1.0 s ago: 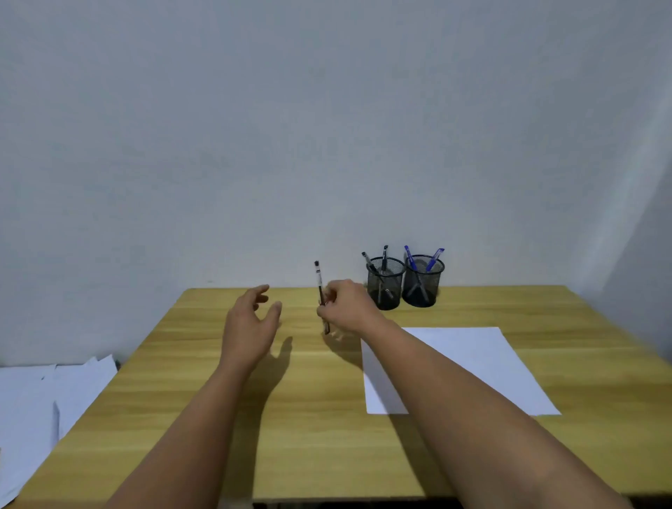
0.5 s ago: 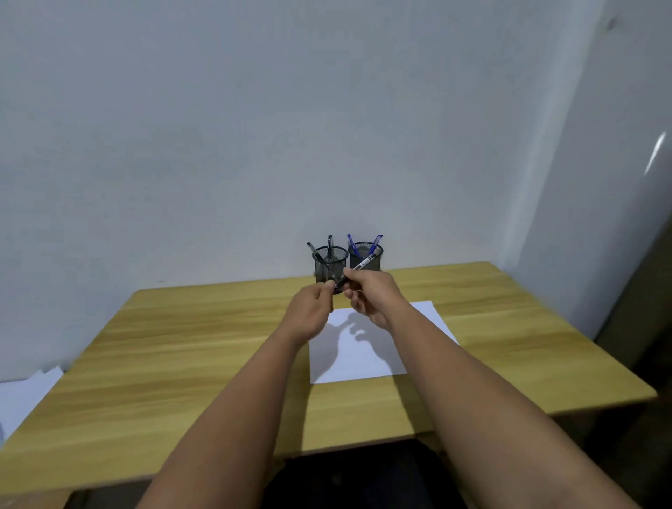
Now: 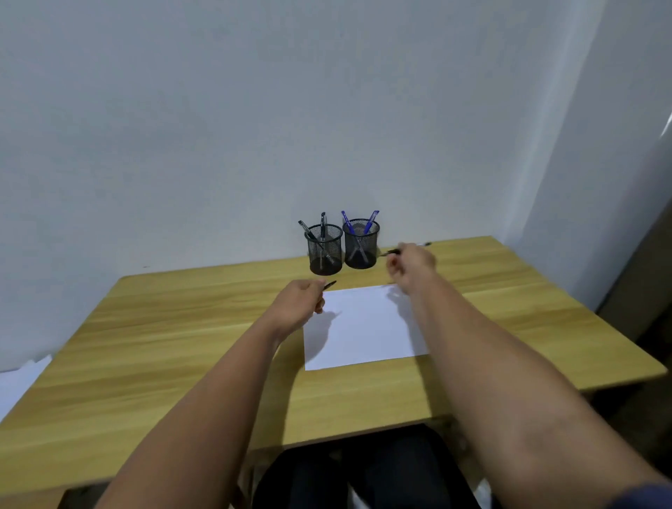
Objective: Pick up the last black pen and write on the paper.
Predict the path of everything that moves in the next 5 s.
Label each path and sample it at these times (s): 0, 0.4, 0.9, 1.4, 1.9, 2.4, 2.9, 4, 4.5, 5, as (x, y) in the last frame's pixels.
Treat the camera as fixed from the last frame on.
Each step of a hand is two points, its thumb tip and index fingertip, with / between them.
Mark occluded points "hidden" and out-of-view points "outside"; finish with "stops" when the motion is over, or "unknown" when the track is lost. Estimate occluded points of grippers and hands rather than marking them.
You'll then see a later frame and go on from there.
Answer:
black pen: (405, 250) (432, 266) (412, 272) (411, 274) (414, 273) (413, 273) (419, 271) (418, 270) (426, 261) (404, 264)
black pen cap: (327, 285) (276, 305) hidden hidden hidden hidden hidden hidden hidden (272, 309)
left hand: (322, 276)/(317, 303) (273, 315)/(269, 309) (320, 319)/(310, 300) (319, 320)/(310, 299) (320, 320)/(310, 298) (319, 319)/(310, 298) (320, 319)/(310, 298) (320, 319)/(310, 298) (303, 307)/(295, 289) (276, 310)/(276, 308)
right hand: (396, 251)/(399, 250) (420, 266)/(422, 267) (386, 266)/(400, 281) (388, 277)/(400, 291) (395, 273)/(403, 289) (397, 274)/(405, 290) (401, 271)/(412, 286) (407, 274)/(417, 285) (406, 256)/(412, 269) (382, 253)/(381, 266)

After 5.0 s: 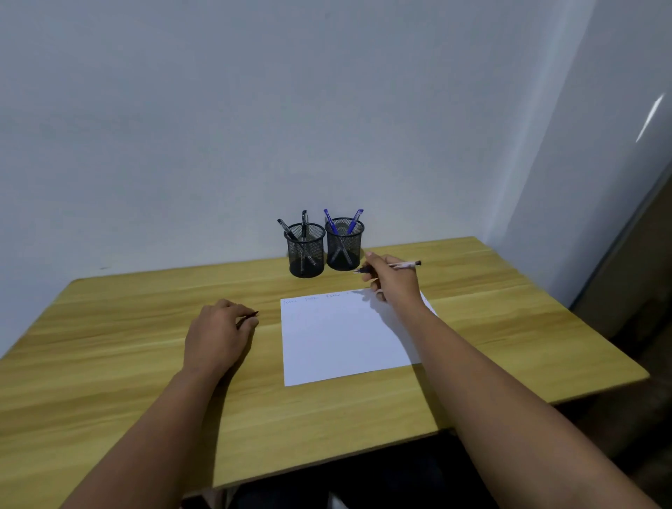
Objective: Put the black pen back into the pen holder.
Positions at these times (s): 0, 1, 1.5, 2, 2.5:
black pen: (391, 267) (365, 278) (376, 271) (352, 306) (330, 321)
black pen cap: (248, 316) (317, 282) (316, 277) (318, 281) (309, 295)
left hand: (252, 317)/(253, 314) (307, 275)/(316, 270) (307, 273)/(318, 269) (313, 269)/(308, 268) (307, 283)/(304, 286)
right hand: (368, 255)/(367, 269) (350, 275)/(350, 275) (369, 270)/(367, 270) (345, 301)/(340, 298) (323, 319)/(323, 326)

